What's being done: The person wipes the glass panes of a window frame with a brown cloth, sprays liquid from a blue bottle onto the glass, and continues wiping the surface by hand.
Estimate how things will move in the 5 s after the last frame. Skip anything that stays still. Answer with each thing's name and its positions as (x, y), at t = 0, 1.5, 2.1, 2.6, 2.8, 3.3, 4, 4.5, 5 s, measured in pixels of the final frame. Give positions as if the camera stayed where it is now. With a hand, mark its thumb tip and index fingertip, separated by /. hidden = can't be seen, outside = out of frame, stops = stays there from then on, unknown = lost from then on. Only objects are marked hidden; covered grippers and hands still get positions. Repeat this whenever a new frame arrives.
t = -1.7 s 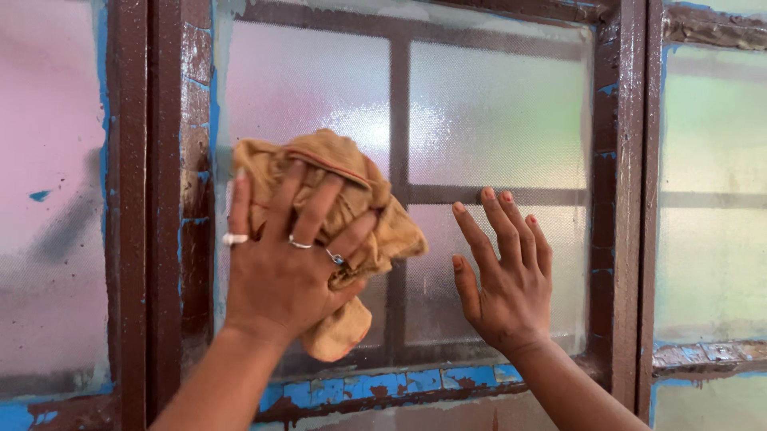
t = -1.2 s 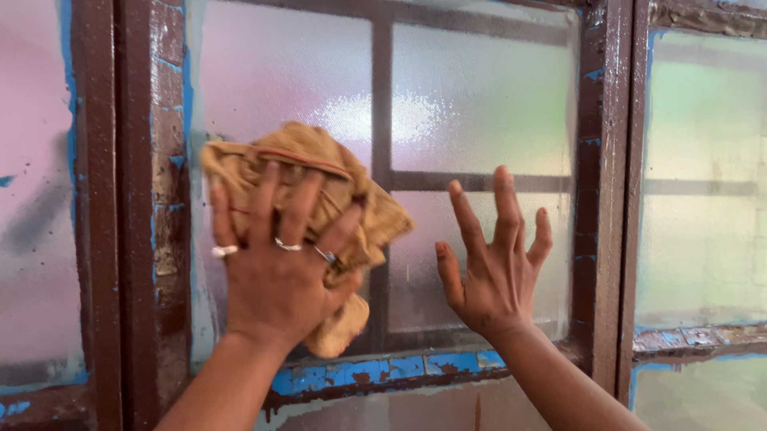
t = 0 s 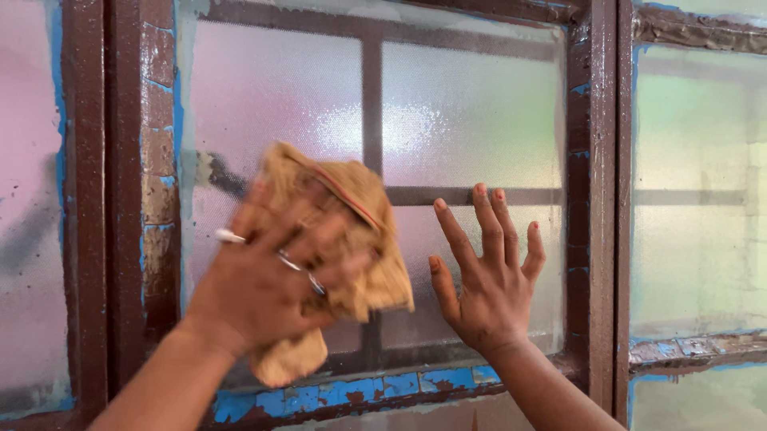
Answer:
brown cloth: (326, 243) (308, 210) (279, 191) (301, 191) (325, 213) (302, 202) (337, 228) (347, 244) (353, 259)
left hand: (357, 307)/(373, 243) (337, 289)/(349, 216) (358, 253)/(343, 189) (364, 256)/(349, 191) (367, 272)/(368, 204) (353, 274)/(353, 205) (382, 271)/(379, 219) (381, 294)/(388, 237) (376, 321)/(393, 260)

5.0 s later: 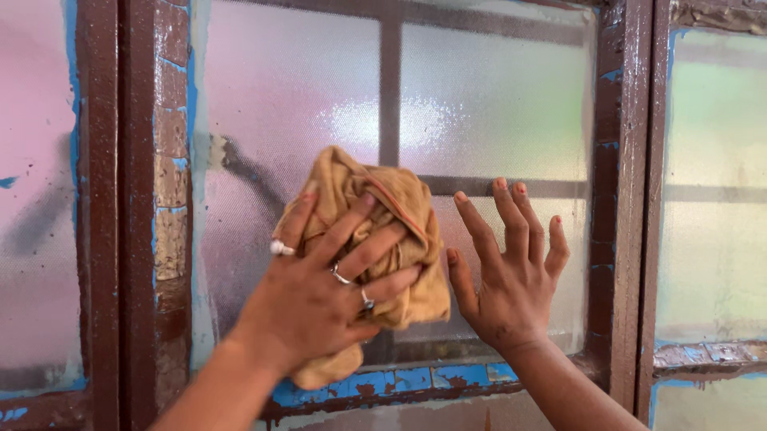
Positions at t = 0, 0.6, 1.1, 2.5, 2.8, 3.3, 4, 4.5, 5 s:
brown cloth: (366, 251) (338, 230) (343, 231) (360, 261) (320, 237) (314, 241) (328, 233) (305, 204) (292, 205)
left hand: (387, 316)/(406, 254) (362, 297)/(385, 238) (370, 302)/(392, 235) (387, 320)/(402, 256) (375, 306)/(370, 238) (359, 296)/(354, 241) (350, 307)/(375, 243) (343, 276)/(357, 207) (342, 275)/(347, 209)

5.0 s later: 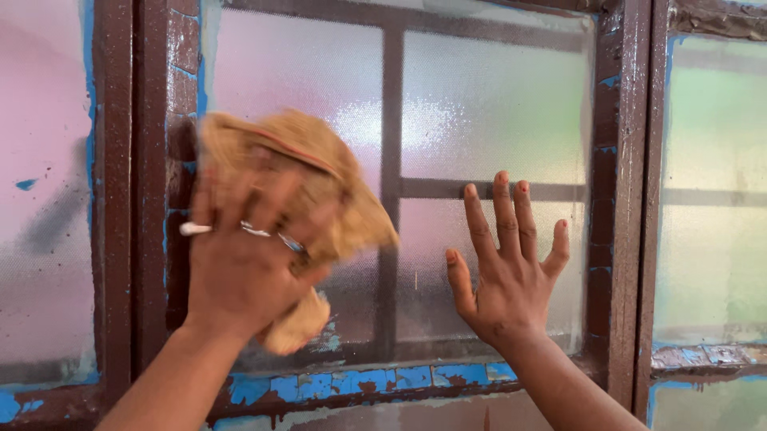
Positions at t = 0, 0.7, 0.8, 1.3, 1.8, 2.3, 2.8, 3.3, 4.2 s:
brown cloth: (296, 206) (337, 215) (398, 230) (407, 220) (471, 195) (379, 202) (476, 198) (493, 200) (508, 202)
left hand: (344, 274)/(349, 210) (384, 274)/(385, 214) (431, 292)/(441, 227) (365, 307)/(371, 203) (347, 282)/(364, 210) (337, 296)/(335, 226) (341, 275)/(359, 209) stops
right hand: (455, 252)/(472, 191) (455, 250)/(484, 191) (460, 248)/(502, 187) (379, 291)/(424, 200) (441, 217)/(458, 154) (337, 253)/(344, 180) (435, 253)/(442, 189) (438, 251)/(449, 194) (450, 240)/(477, 176)

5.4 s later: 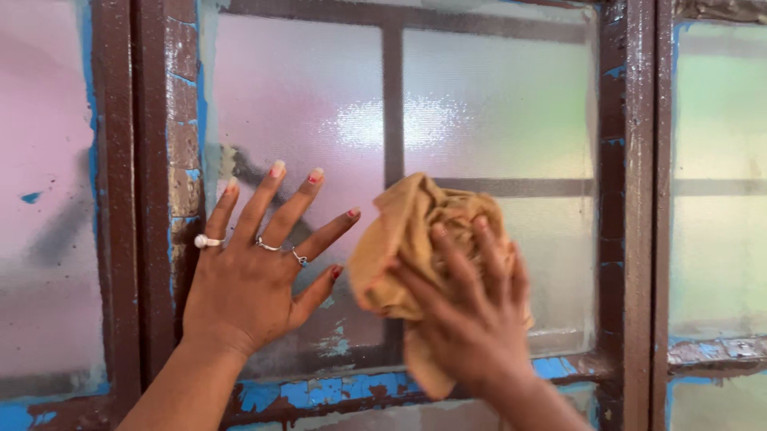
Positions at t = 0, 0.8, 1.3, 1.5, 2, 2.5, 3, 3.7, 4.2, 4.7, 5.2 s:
brown cloth: (437, 266) (488, 228) (431, 252) (500, 204) (533, 178) (528, 184) (529, 191) (430, 256) (432, 263) (438, 257) (424, 268)
right hand: (414, 310)/(397, 265) (446, 248)/(478, 199) (410, 296)/(415, 233) (444, 269)/(456, 200) (463, 230)/(499, 161) (462, 233)/(489, 170) (458, 233)/(500, 173) (418, 302)/(413, 247) (421, 304)/(415, 250) (417, 308)/(410, 256) (411, 324)/(396, 272)

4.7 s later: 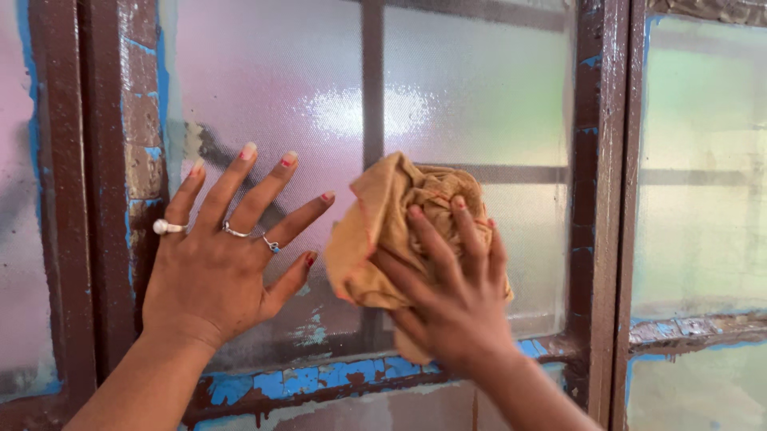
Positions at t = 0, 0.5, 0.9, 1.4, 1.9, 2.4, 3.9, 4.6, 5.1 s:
brown cloth: (417, 244) (403, 255) (468, 205) (490, 203) (489, 198) (458, 212) (398, 244) (475, 224) (491, 227)
right hand: (395, 296)/(389, 243) (389, 311)/(374, 260) (422, 249)/(437, 190) (449, 236)/(472, 177) (433, 228)/(458, 180) (418, 251)/(436, 196) (372, 308)/(369, 237) (432, 273)/(459, 207) (438, 265)/(478, 211)

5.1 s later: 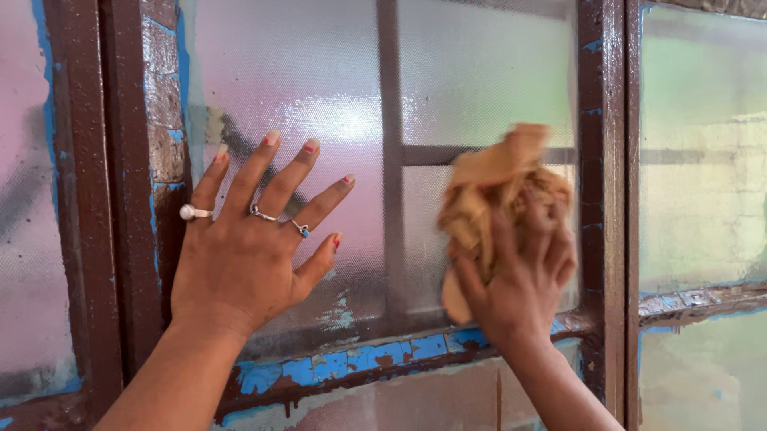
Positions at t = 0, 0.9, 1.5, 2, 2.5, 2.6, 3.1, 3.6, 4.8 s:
brown cloth: (506, 212) (453, 134) (486, 88) (496, 68) (469, 70) (389, 114) (406, 82) (372, 48) (383, 58)
left hand: (338, 241)/(350, 186) (288, 117)/(304, 57) (292, 123)/(306, 50) (294, 110)/(304, 58) (295, 88)/(309, 5) (304, 91)/outside (295, 78)/outside (287, 31)/outside (257, 25)/outside
right hand: (455, 252)/(492, 197) (422, 190)/(436, 107) (439, 131)/(470, 75) (445, 112)/(478, 57) (414, 102)/(451, 42) (356, 179)/(349, 100) (382, 126)/(397, 43) (351, 112)/(343, 31) (360, 93)/(366, 18)

